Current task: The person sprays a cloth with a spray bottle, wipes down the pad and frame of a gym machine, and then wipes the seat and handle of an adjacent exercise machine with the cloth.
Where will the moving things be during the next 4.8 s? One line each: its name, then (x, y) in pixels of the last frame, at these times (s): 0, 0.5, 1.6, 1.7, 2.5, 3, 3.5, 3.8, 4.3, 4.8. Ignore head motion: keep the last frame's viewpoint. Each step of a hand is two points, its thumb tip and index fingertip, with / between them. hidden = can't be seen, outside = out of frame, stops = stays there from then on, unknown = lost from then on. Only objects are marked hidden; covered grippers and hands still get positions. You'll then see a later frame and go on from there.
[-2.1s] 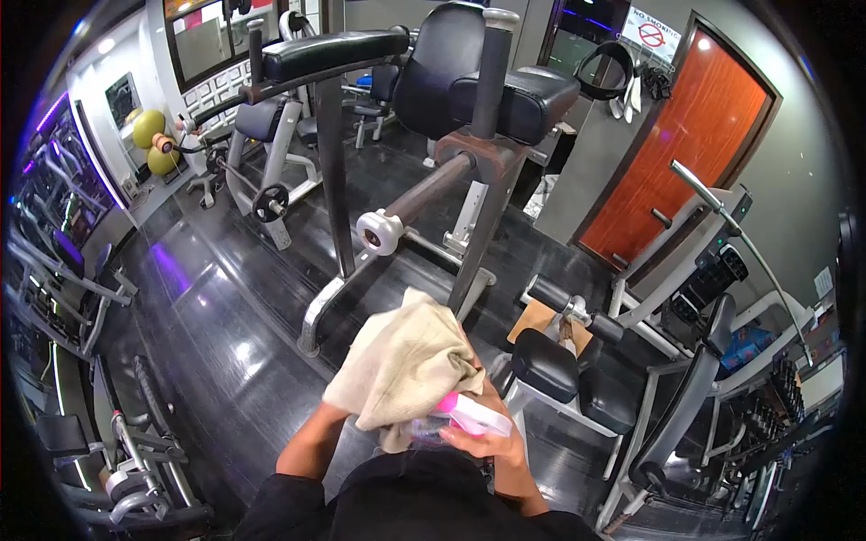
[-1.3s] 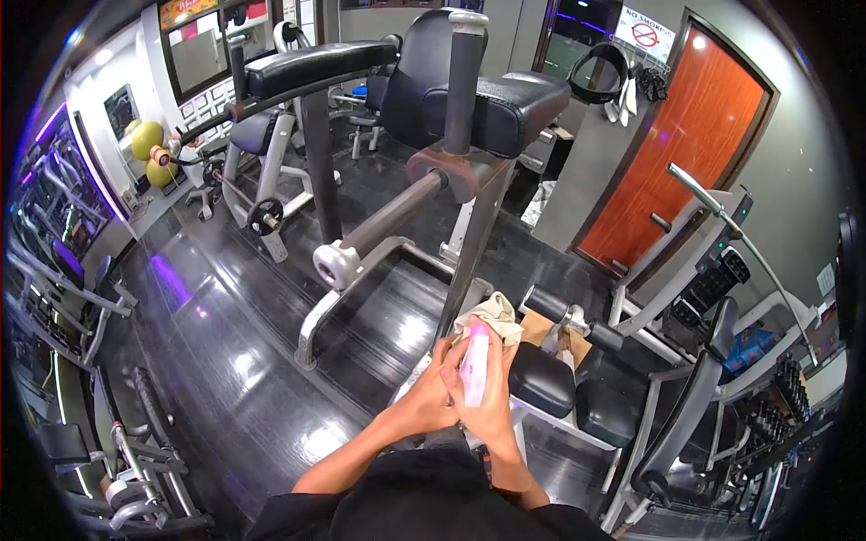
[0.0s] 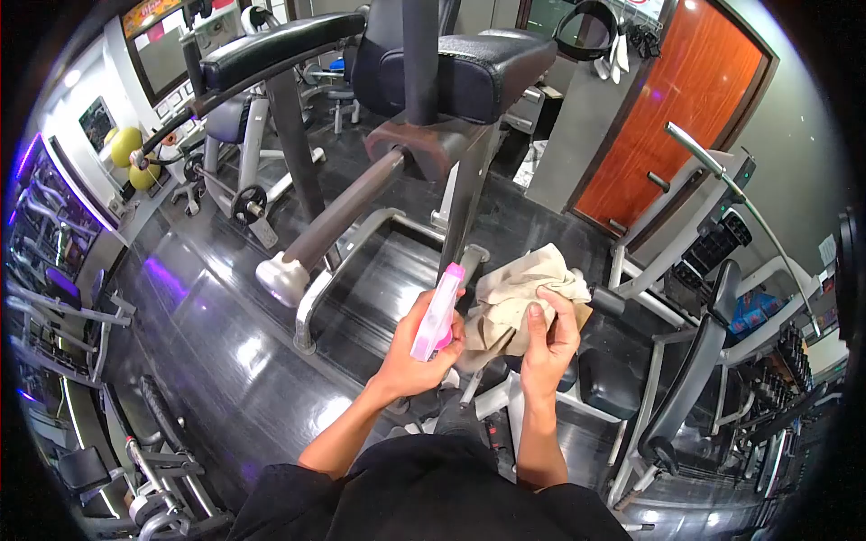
pink and white spray bottle: (437, 325) (411, 344) (439, 297) (450, 281) (540, 141) (524, 182) (489, 187) (493, 186) (524, 187) (508, 176)
beige cloth: (522, 303) (511, 325) (534, 298) (548, 283) (598, 240) (592, 159) (508, 84) (527, 51) (532, 75) (537, 60)
left hand: (460, 345)/(459, 292) (432, 368)/(435, 312) (482, 307)/(457, 259) (494, 283)/(469, 242) (555, 135)/(551, 127) (547, 175)/(540, 162) (500, 176)/(498, 156) (505, 174)/(507, 158) (539, 177)/(535, 155) (518, 165)/(513, 145)
right hand: (530, 309)/(533, 292) (511, 336)/(514, 325) (546, 298)/(548, 289) (556, 287)/(559, 278) (610, 237)/(611, 228) (597, 159)/(626, 133) (532, 44)/(523, 35) (525, 44)/(512, 32) (546, 33)/(548, 23) (539, 72)/(545, 54)

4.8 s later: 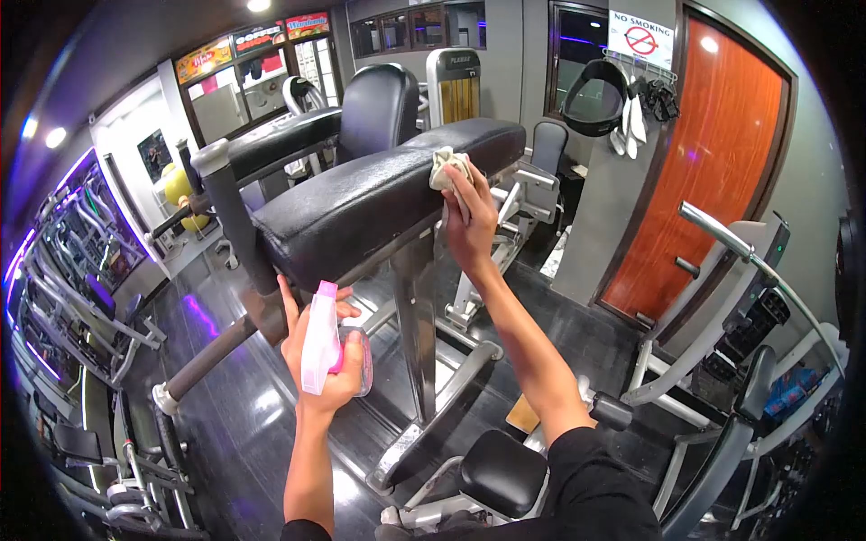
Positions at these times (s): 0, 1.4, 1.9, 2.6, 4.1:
pink and white spray bottle: (329, 349) (324, 459) (305, 501) (295, 501) (330, 483)
beige cloth: (449, 172) (395, 227) (258, 333) (292, 346) (424, 254)
left hand: (350, 334)/(344, 313) (344, 451)/(333, 429) (322, 489)/(312, 474) (314, 494)/(300, 473) (350, 479)/(342, 460)
right hand: (455, 186)/(457, 162) (389, 227)/(383, 187) (249, 324)/(214, 302) (294, 335)/(285, 307) (433, 229)/(445, 202)

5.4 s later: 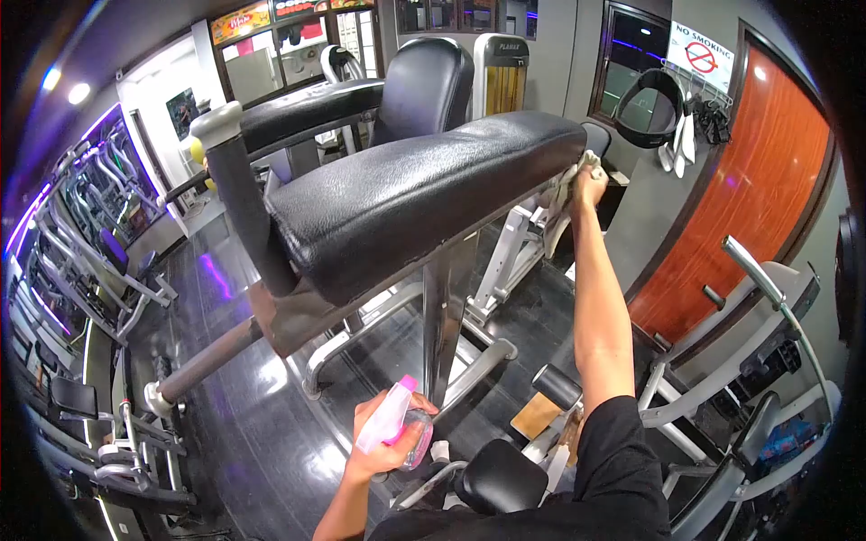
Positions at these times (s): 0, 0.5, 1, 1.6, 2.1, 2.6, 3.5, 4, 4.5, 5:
pink and white spray bottle: (395, 425) (425, 397) (393, 425) (362, 446) (383, 435) (374, 425) (367, 431) (360, 444) (379, 436) (350, 432)
beige cloth: (574, 183) (504, 268) (476, 281) (463, 267) (491, 257) (467, 273) (475, 273) (470, 278) (451, 284) (490, 268)
left hand: (425, 424)/(419, 407) (448, 399)/(447, 381) (417, 425)/(412, 409) (386, 446)/(380, 429) (409, 433)/(406, 418) (398, 426)/(392, 410) (392, 429)/(387, 413) (384, 443)/(378, 426) (402, 438)/(397, 421) (374, 430)/(369, 414)
right hand: (590, 167)/(596, 169) (515, 249)/(514, 217) (443, 306)/(435, 284) (443, 257)/(448, 246) (477, 241)/(471, 244) (446, 278)/(450, 263) (450, 265)/(455, 258) (457, 265)/(460, 247) (423, 292)/(434, 268) (492, 218)/(469, 222)

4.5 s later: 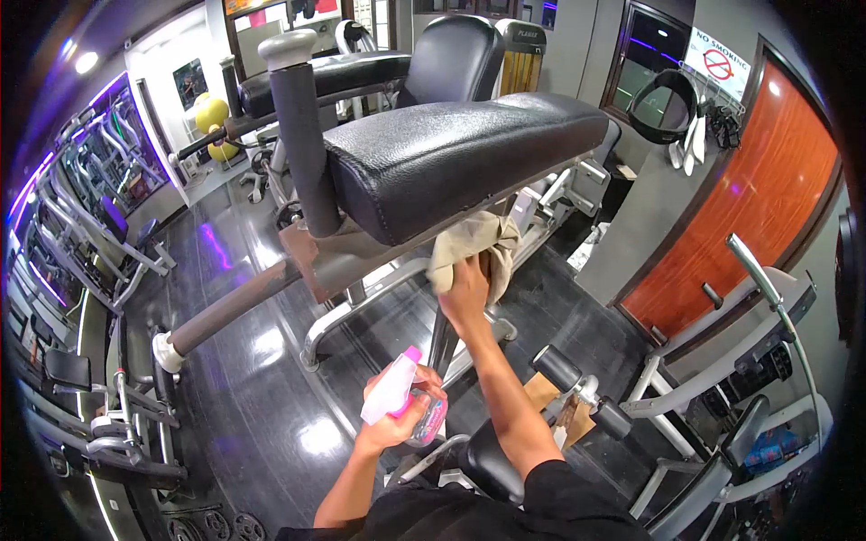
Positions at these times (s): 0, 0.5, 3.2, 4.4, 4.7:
pink and white spray bottle: (403, 396) (372, 392) (383, 410) (399, 401) (383, 422)
beige cloth: (476, 249) (508, 239) (467, 288) (489, 274) (448, 268)
left hand: (428, 398)/(423, 380) (397, 390)/(392, 373) (409, 406)/(405, 391) (423, 402)/(420, 388) (406, 422)/(401, 405)
right hand: (448, 255)/(460, 231) (514, 191)/(491, 193) (480, 279)/(486, 258) (457, 283)/(453, 273) (394, 299)/(395, 288)

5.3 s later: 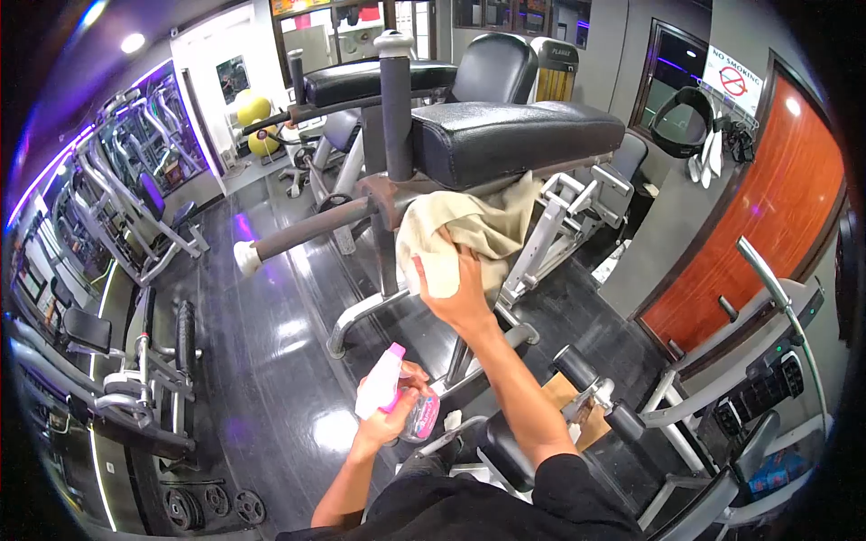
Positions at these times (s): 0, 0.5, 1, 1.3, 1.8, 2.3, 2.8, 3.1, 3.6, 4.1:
pink and white spray bottle: (392, 391) (378, 404) (379, 417) (356, 419) (355, 414) (350, 415) (348, 412) (349, 413) (352, 405) (380, 400)
beige cloth: (463, 230) (443, 228) (395, 228) (352, 234) (350, 243) (346, 243) (340, 240) (333, 213) (394, 126) (399, 127)
left hand: (415, 390)/(413, 374) (399, 400)/(395, 384) (404, 412)/(397, 394) (381, 412)/(370, 395) (375, 407)/(367, 391) (371, 409)/(363, 392) (369, 404)/(360, 387) (371, 406)/(361, 388) (372, 398)/(363, 381) (401, 394)/(393, 376)
right hand: (415, 263)/(422, 237) (380, 212)/(401, 184) (361, 273)/(357, 216) (276, 240)/(279, 220) (272, 217)/(302, 222) (260, 241)/(272, 231) (259, 244)/(280, 233) (302, 229)/(286, 203) (360, 44)/(384, 36) (359, 51)/(375, 37)

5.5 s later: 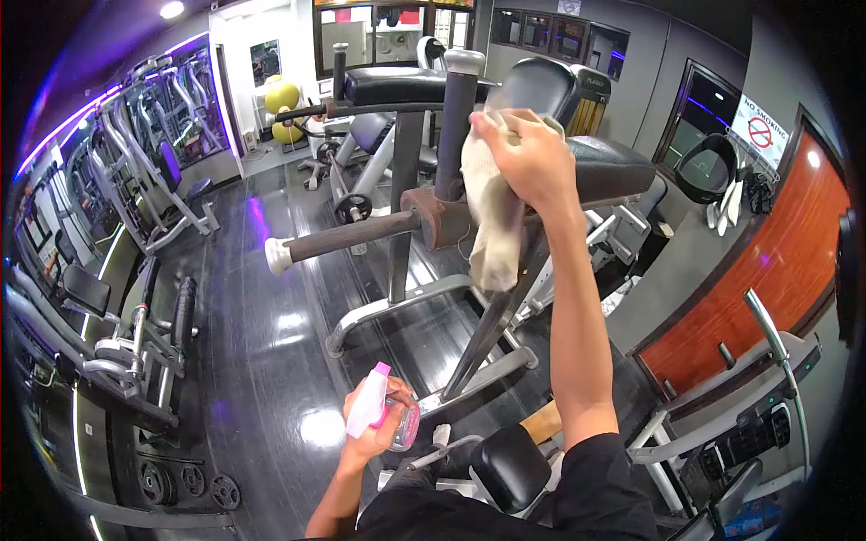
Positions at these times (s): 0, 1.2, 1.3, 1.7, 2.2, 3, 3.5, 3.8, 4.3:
pink and white spray bottle: (379, 408) (407, 410) (415, 411) (425, 404) (434, 386) (419, 432) (391, 426) (375, 394) (299, 335)
beige cloth: (495, 192) (571, 212) (576, 216) (523, 259) (557, 239) (500, 290) (500, 278) (507, 273) (392, 307)
left hand: (401, 405)/(394, 388) (430, 408)/(427, 393) (437, 410)/(434, 393) (445, 404)/(445, 387) (455, 387)/(455, 371) (444, 434)/(443, 417) (416, 429)/(417, 411) (397, 401)/(403, 383) (307, 351)/(324, 338)
right hand: (481, 124)/(507, 127) (577, 183)/(591, 157) (575, 191)/(589, 172) (529, 243)/(557, 216) (543, 229)/(543, 225) (506, 250)/(511, 238) (505, 253)/(511, 244) (507, 255)/(515, 243) (358, 320)/(403, 294)

